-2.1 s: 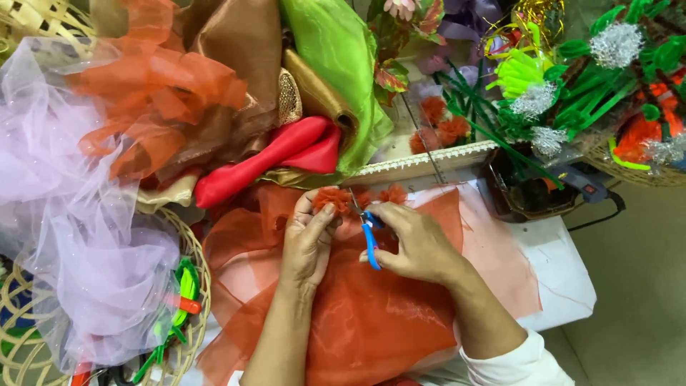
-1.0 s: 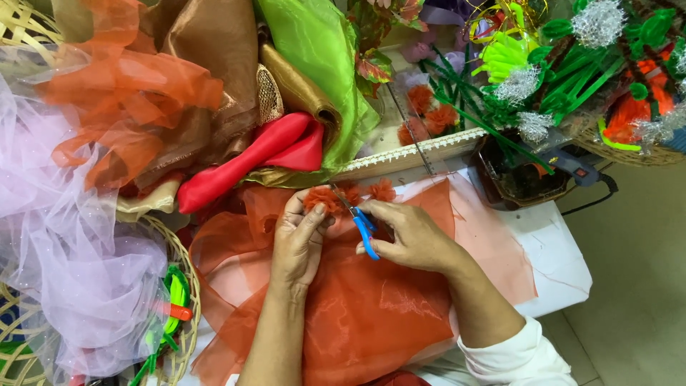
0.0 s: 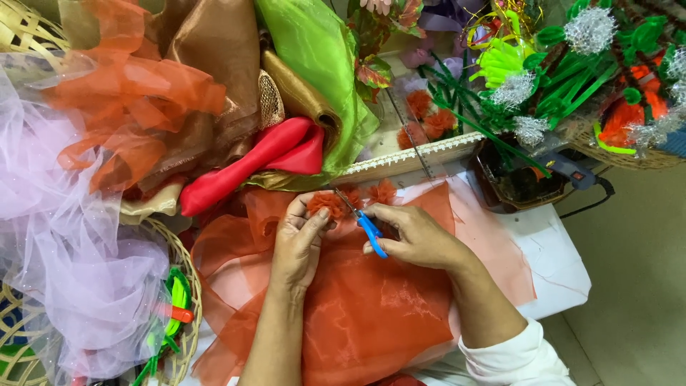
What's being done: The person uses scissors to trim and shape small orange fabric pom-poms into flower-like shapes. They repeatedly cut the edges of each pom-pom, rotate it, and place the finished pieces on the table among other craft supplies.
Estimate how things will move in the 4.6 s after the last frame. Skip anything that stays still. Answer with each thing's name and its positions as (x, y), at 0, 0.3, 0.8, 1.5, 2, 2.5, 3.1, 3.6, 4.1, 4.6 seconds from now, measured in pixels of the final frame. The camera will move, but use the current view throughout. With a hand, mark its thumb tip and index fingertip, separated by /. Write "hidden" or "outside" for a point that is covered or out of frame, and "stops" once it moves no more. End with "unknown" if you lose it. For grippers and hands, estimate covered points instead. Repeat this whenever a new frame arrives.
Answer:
blue-handled scissors: (364, 223) (368, 222) (376, 234) (370, 228) (377, 236) stops
orange fabric pom-pom: (327, 205) (327, 206) (307, 200) (306, 199) (307, 202) stops
potted artificial tree with silver-white flowers: (595, 57) (595, 57) (595, 57) (595, 57) (595, 57) outside outside outside outside outside
left hand: (327, 209)/(326, 191) (330, 209)/(328, 190) (305, 204)/(306, 185) (304, 205)/(304, 186) (305, 206)/(305, 188) (309, 209)/(307, 189) stops
right hand: (363, 248)/(359, 224) (368, 242)/(360, 223) (390, 249)/(381, 226) (385, 249)/(384, 242) (594, 149)/(604, 119) (609, 58)/(637, 59) outside outside outside outside

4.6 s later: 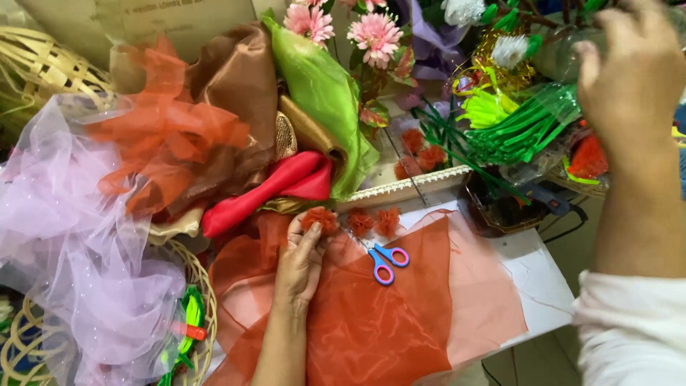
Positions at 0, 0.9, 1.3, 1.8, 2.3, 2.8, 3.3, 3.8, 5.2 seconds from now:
blue-handled scissors: (377, 254) (379, 256) (403, 257) (388, 221) (344, 248) (342, 248) (344, 246) stops
orange fabric pom-pom: (319, 222) (315, 222) stops
left hand: (318, 226)/(319, 212) (318, 225)/(311, 211) (313, 225)/(308, 215) (312, 222)/(305, 208) (309, 222)/(295, 214) (315, 224)/(301, 217) (310, 224)/(297, 218) (314, 225)/(302, 216) (315, 225)/(303, 214)
right hand: (582, 39)/(601, 17) (390, 275)/(388, 249) (420, 275)/(407, 253) (384, 243)/(376, 210) (346, 273)/(338, 236) (348, 270)/(336, 236) (347, 267)/(335, 241) (341, 273)/(337, 243) (344, 264)/(337, 243)

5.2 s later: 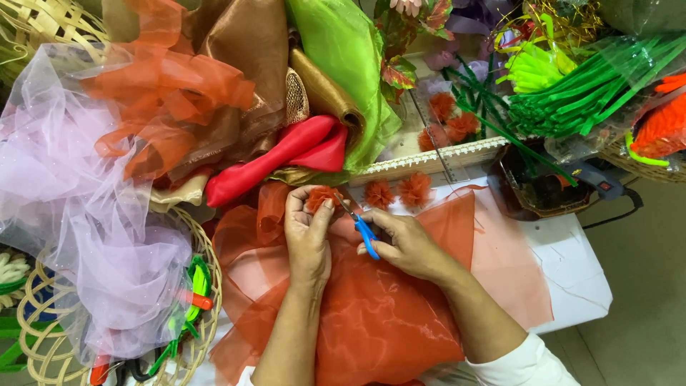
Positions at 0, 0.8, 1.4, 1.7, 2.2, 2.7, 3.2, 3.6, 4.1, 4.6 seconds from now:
blue-handled scissors: (362, 227) (374, 218) (368, 225) (366, 226) (369, 227) (370, 227) (370, 224) (370, 223) (373, 224) (377, 225)
orange fabric pom-pom: (323, 198) (326, 197) (332, 199) (330, 198) (331, 195) (334, 198) (334, 199) (332, 198) (338, 201) (339, 202)
left hand: (328, 201)/(315, 188) (329, 198)/(320, 186) (331, 200)/(327, 188) (326, 199)/(325, 188) (327, 198)/(328, 187) (331, 199)/(330, 189) (333, 198)/(330, 189) (331, 197)/(329, 190) (337, 201)/(334, 191) (340, 201)/(338, 189)
right hand: (357, 245)/(350, 222) (361, 240)/(360, 213) (359, 251)/(358, 218) (364, 249)/(356, 219) (361, 254)/(358, 223) (360, 254)/(359, 220) (361, 251)/(360, 224) (363, 245)/(360, 225) (362, 250)/(362, 221) (368, 250)/(366, 223)

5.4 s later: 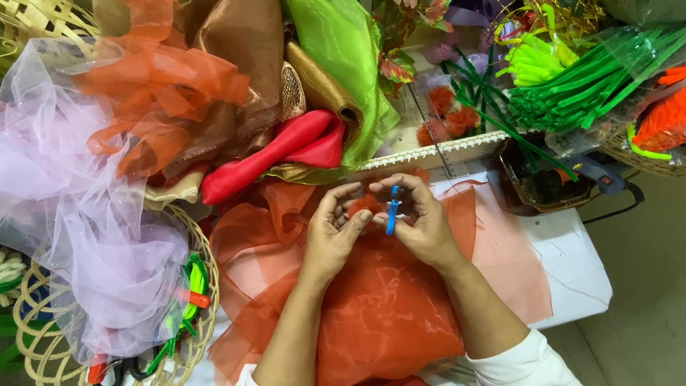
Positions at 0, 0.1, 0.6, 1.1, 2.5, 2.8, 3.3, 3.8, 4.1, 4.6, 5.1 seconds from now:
blue-handled scissors: (393, 206) (396, 203) (410, 187) (406, 192) (404, 200) (395, 204) (366, 222) stops
orange fabric pom-pom: (363, 209) (368, 207) (373, 202) (369, 196) (343, 196) (333, 195) (324, 193) stops
left hand: (369, 211)/(357, 181) (362, 209)/(356, 182) (358, 210)/(359, 190) (347, 200)/(351, 186) (337, 202)/(342, 189) (335, 203)/(336, 189) (327, 199)/(326, 188) stops
right hand: (371, 218)/(384, 180) (376, 214)/(388, 180) (387, 201)/(400, 172) (387, 207)/(397, 174) (379, 219)/(387, 183) (376, 222)/(379, 187) (375, 247)/(363, 217) (370, 243)/(361, 218) (370, 236)/(357, 215) (368, 240)/(357, 218) (365, 243)/(356, 220)

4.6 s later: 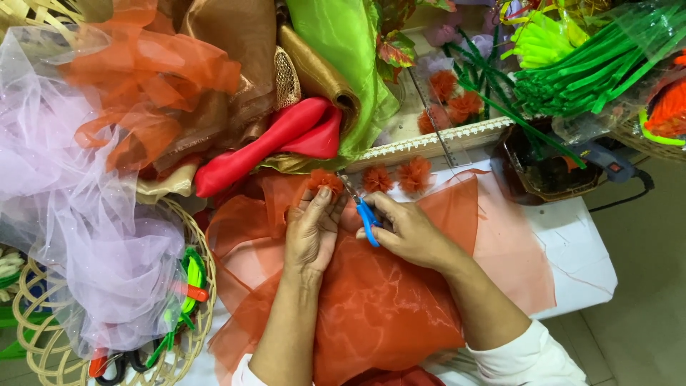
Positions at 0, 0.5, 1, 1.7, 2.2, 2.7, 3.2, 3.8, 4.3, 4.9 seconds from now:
blue-handled scissors: (364, 211) (364, 213) (370, 213) (375, 203) (380, 206) (369, 215) (381, 208) (375, 217) stops
orange fabric pom-pom: (325, 183) (325, 183) (324, 183) (327, 186) (337, 192) (332, 193) (333, 191) (327, 189) (328, 191) (332, 193)
left hand: (327, 190)/(324, 179) (328, 191)/(325, 179) (326, 190)/(323, 178) (331, 191)/(328, 175) (350, 197)/(340, 173) (342, 194)/(336, 179) (340, 193)/(332, 170) (329, 194)/(326, 178) (331, 193)/(326, 172) (332, 193)/(332, 173)
right hand: (367, 231)/(356, 209) (364, 234)/(355, 211) (363, 236)/(359, 210) (367, 223)/(364, 199) (372, 223)/(368, 196) (362, 241)/(356, 213) (373, 230)/(367, 202) (369, 242)/(364, 213) (364, 246)/(363, 221) (367, 245)/(363, 225)

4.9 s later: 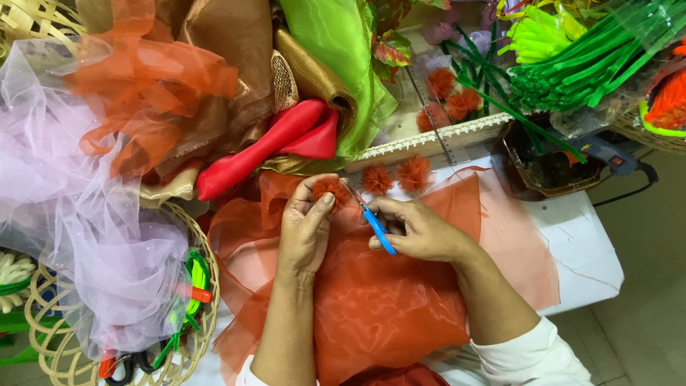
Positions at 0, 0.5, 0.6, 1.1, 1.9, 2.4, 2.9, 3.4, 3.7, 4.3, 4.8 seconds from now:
blue-handled scissors: (371, 219) (372, 220) (371, 220) (372, 218) (376, 221) (377, 218) (386, 219) (390, 224) (390, 223) (393, 194) (405, 188)
orange fabric pom-pom: (331, 193) (334, 194) (334, 193) (334, 195) (336, 197) (335, 198) (343, 206) (345, 213) (345, 215) (341, 195) (343, 187)
left hand: (331, 193)/(331, 173) (334, 196)/(336, 175) (335, 196)/(337, 174) (334, 195)/(336, 174) (334, 198)/(339, 178) (335, 201)/(337, 179) (347, 211)/(350, 191) (352, 217)/(357, 196) (354, 221)/(359, 200) (337, 196)/(343, 169) (330, 190)/(343, 173)
right hand: (367, 244)/(363, 224) (367, 246)/(361, 225) (368, 246)/(362, 224) (368, 243)/(362, 223) (373, 248)/(363, 224) (374, 242)/(365, 224) (384, 245)/(379, 224) (391, 252)/(388, 234) (389, 250)/(386, 234) (386, 218)/(380, 199) (377, 211)/(376, 176)

